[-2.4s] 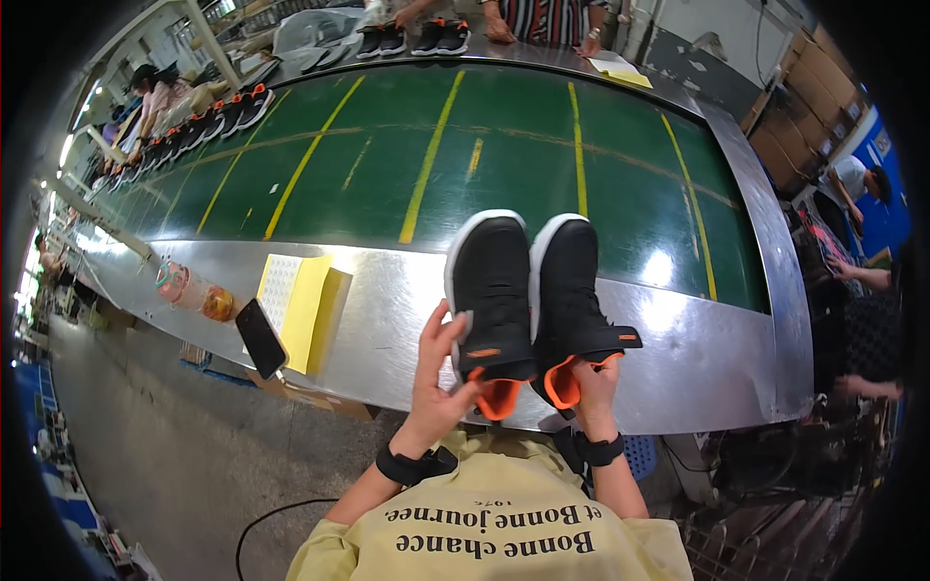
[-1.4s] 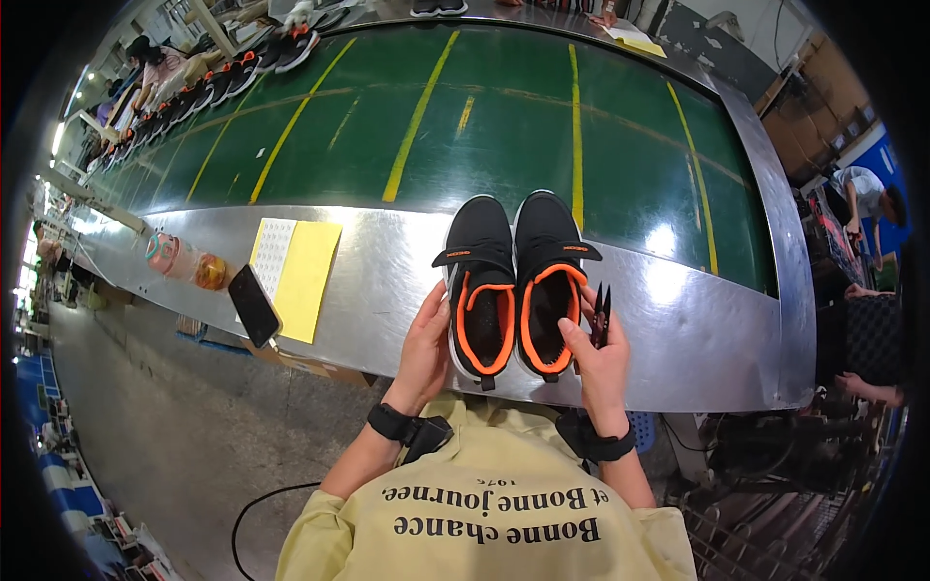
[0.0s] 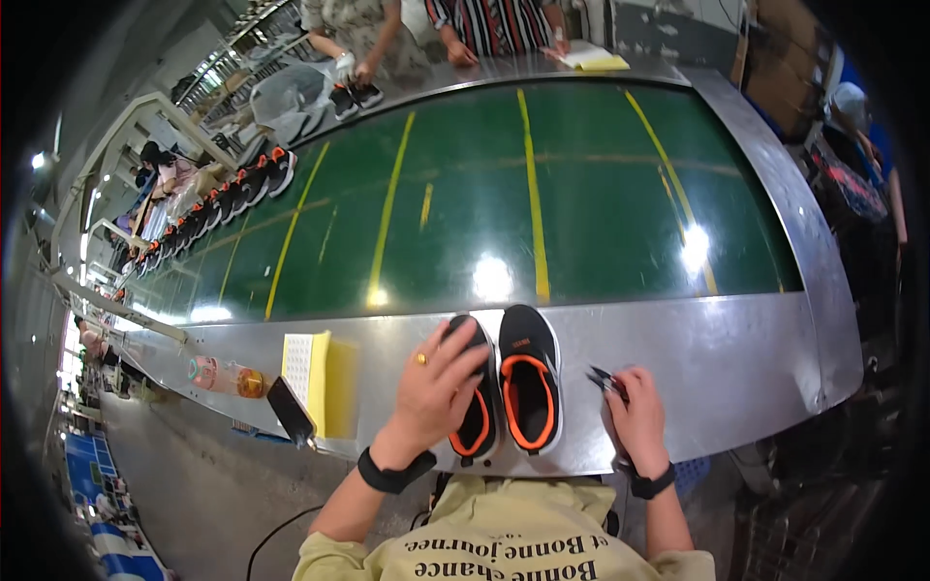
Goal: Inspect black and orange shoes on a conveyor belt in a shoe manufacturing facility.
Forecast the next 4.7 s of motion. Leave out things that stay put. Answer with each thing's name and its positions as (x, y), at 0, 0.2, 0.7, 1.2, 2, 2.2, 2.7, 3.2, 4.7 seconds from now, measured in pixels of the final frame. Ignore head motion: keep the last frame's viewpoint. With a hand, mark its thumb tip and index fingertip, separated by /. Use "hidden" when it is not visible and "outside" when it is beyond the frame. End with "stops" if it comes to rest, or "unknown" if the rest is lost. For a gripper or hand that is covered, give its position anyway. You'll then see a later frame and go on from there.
black and orange sneaker: (469, 392) (466, 394) (476, 314) (566, 130) (434, 60) stops
black and orange sneaker: (529, 378) (529, 378) (540, 275) (571, 93) (463, 53) stops
small black thread snips: (609, 383) (613, 407) hidden hidden hidden hidden hidden hidden hidden
left hand: (476, 374)/(480, 341) (450, 375)/(450, 349) (456, 421)/(452, 406) (478, 441)/(477, 424) (482, 412)/(481, 396) (484, 412)/(483, 397) (486, 409)/(486, 393) (485, 406)/(486, 394) (484, 401)/(486, 391)
right hand: (594, 397)/(607, 371) (591, 413)/(596, 381) (530, 321)/(541, 311) (586, 75)/(585, 79) (576, 321)/(572, 313) (575, 345)/(575, 334) stops

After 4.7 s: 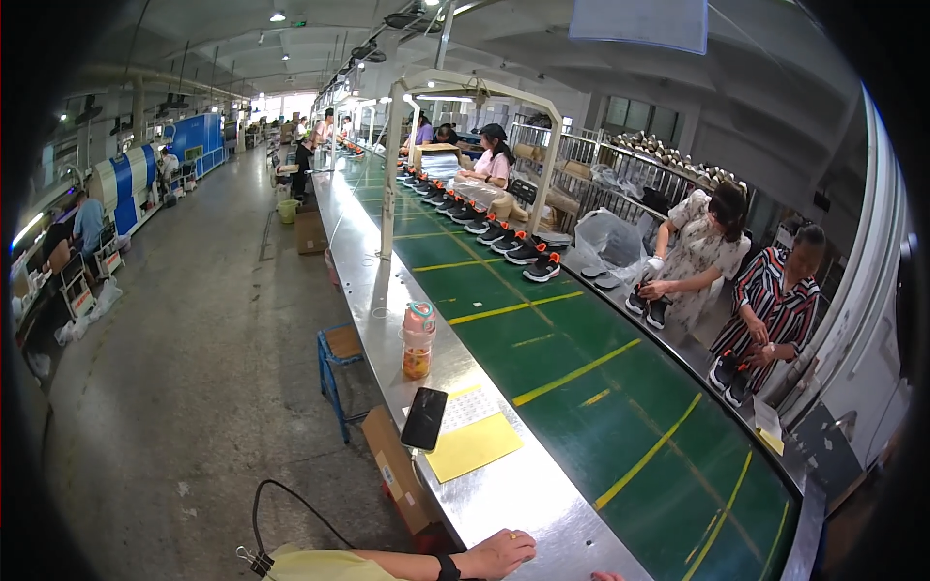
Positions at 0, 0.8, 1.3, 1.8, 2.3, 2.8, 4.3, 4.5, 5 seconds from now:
right hand: outside/(596, 574) outside/(595, 576) outside/(597, 575) outside/(597, 577) outside outside outside outside outside

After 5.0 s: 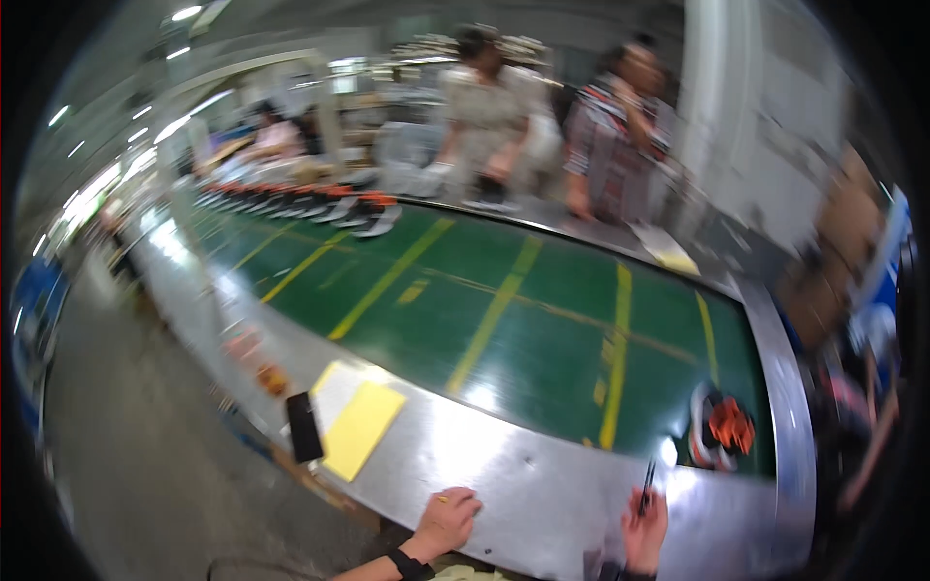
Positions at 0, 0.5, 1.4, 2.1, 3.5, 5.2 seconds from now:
black and orange sneaker: (709, 428) (704, 428) (494, 492) (491, 494) (502, 483) (476, 488)
black and orange sneaker: (735, 426) (738, 425) (515, 480) (538, 477) (573, 488) (549, 484)
small black thread snips: (647, 488) hidden hidden (506, 550) (489, 538) hidden
left hand: (474, 517)/(482, 507) (457, 512)/(465, 503) (515, 503)/(500, 466) (499, 451)/(494, 451) (540, 485)/(547, 452) (462, 500)/(468, 479)
right hand: (653, 500)/(649, 492) (715, 451)/(725, 440) (536, 543)/(545, 523) (502, 559)/(504, 528) (487, 553)/(497, 530) (572, 510)/(570, 491)

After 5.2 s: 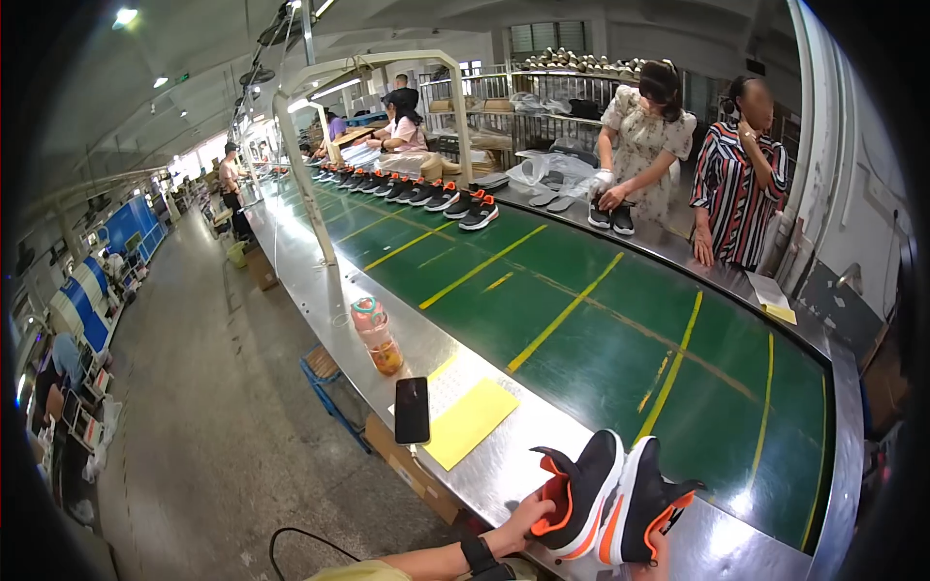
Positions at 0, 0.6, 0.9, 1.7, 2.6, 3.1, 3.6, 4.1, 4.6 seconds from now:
black and orange sneaker: (581, 497) (623, 493) (624, 490) (704, 478) (643, 463) (700, 330) (739, 326) (709, 278) (709, 278)
black and orange sneaker: (644, 503) (664, 508) (656, 513) (674, 511) (653, 505) (724, 431) (759, 327) (722, 277) (722, 277)
left hand: (558, 507)/(565, 489) (564, 559)/(580, 509) (544, 502)/(570, 506) (602, 518)/(622, 481) (565, 504)/(578, 493) (553, 510)/(565, 506) (553, 540)/(562, 539) (556, 541)/(561, 538) (567, 515)/(573, 513)
right hand: (650, 533)/(652, 515) (639, 566)/(642, 549) (641, 549)/(647, 532) (653, 545)/(657, 531) (659, 552)/(684, 524) (693, 457)/(697, 450) (772, 312)/(770, 310) (682, 479)/(678, 473) (658, 542)/(670, 540)

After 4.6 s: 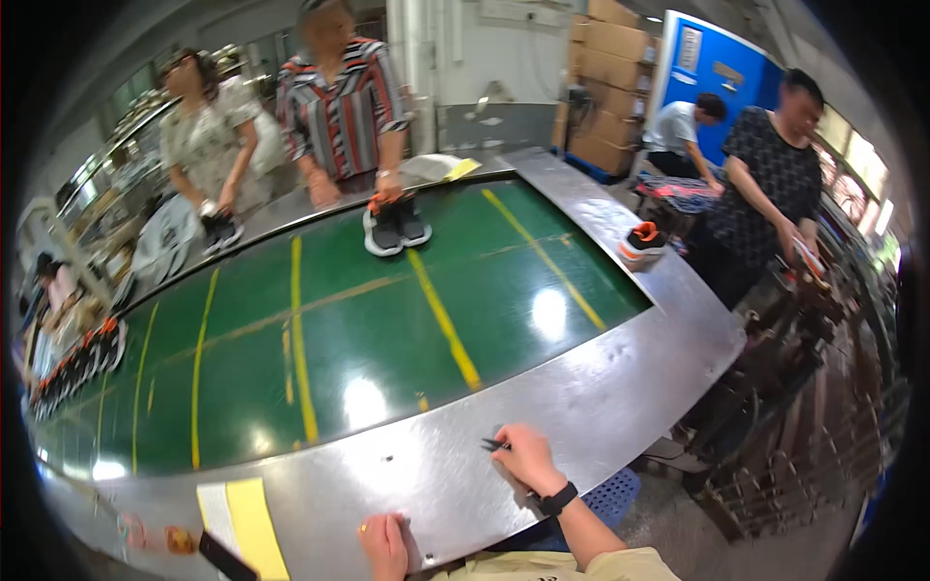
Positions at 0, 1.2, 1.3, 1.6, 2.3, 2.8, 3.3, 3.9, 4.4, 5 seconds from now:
left hand: (393, 522)/(396, 515) (405, 506)/(409, 505) (406, 507)/(409, 507) (415, 505)/(412, 508) (411, 506)/(413, 506) (408, 507)/(410, 507) (409, 507)/(409, 505) (412, 504)/(413, 505) stops
right hand: (493, 455)/(501, 443) (521, 432)/(522, 425) (522, 435)/(522, 429) (528, 442)/(528, 436) (584, 392)/(573, 396) (582, 398)/(577, 392) (581, 397)/(571, 393) (583, 399)/(575, 391) (587, 397)/(579, 386) (586, 398)/(581, 386)

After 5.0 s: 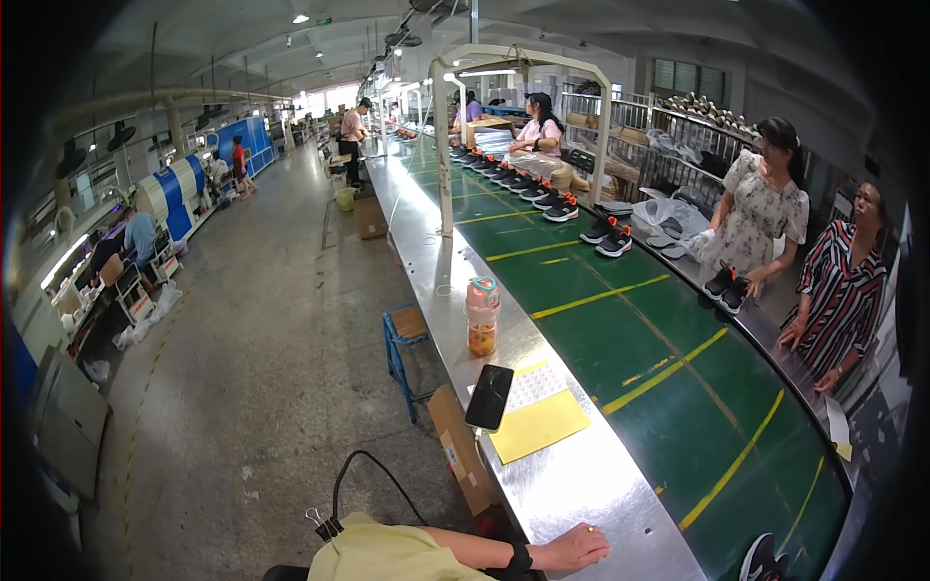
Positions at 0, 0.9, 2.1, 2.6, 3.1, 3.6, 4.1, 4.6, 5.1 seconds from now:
black and orange sneaker: (757, 558) (757, 558) (620, 535) (614, 523) (602, 536) stops
black and orange sneaker: (777, 568) (777, 568) (655, 544) (645, 548) (647, 556) (631, 560) (631, 560) (632, 562) (638, 565)
small black thread snips: hidden outside (572, 573) (558, 574) outside outside stops
left hand: (606, 553)/(601, 553) (569, 522)/(563, 527) (632, 490)/(632, 483) (619, 500)/(639, 456) (636, 533)/(678, 502) (635, 541)/(654, 539) (632, 543)/(651, 540) (635, 547)/(654, 543) (639, 556)/(665, 549)
right hand: outside outside (570, 578)/(590, 571) outside/(588, 557) outside outside/(628, 578) (621, 579)/(630, 572) outside/(629, 576) outside

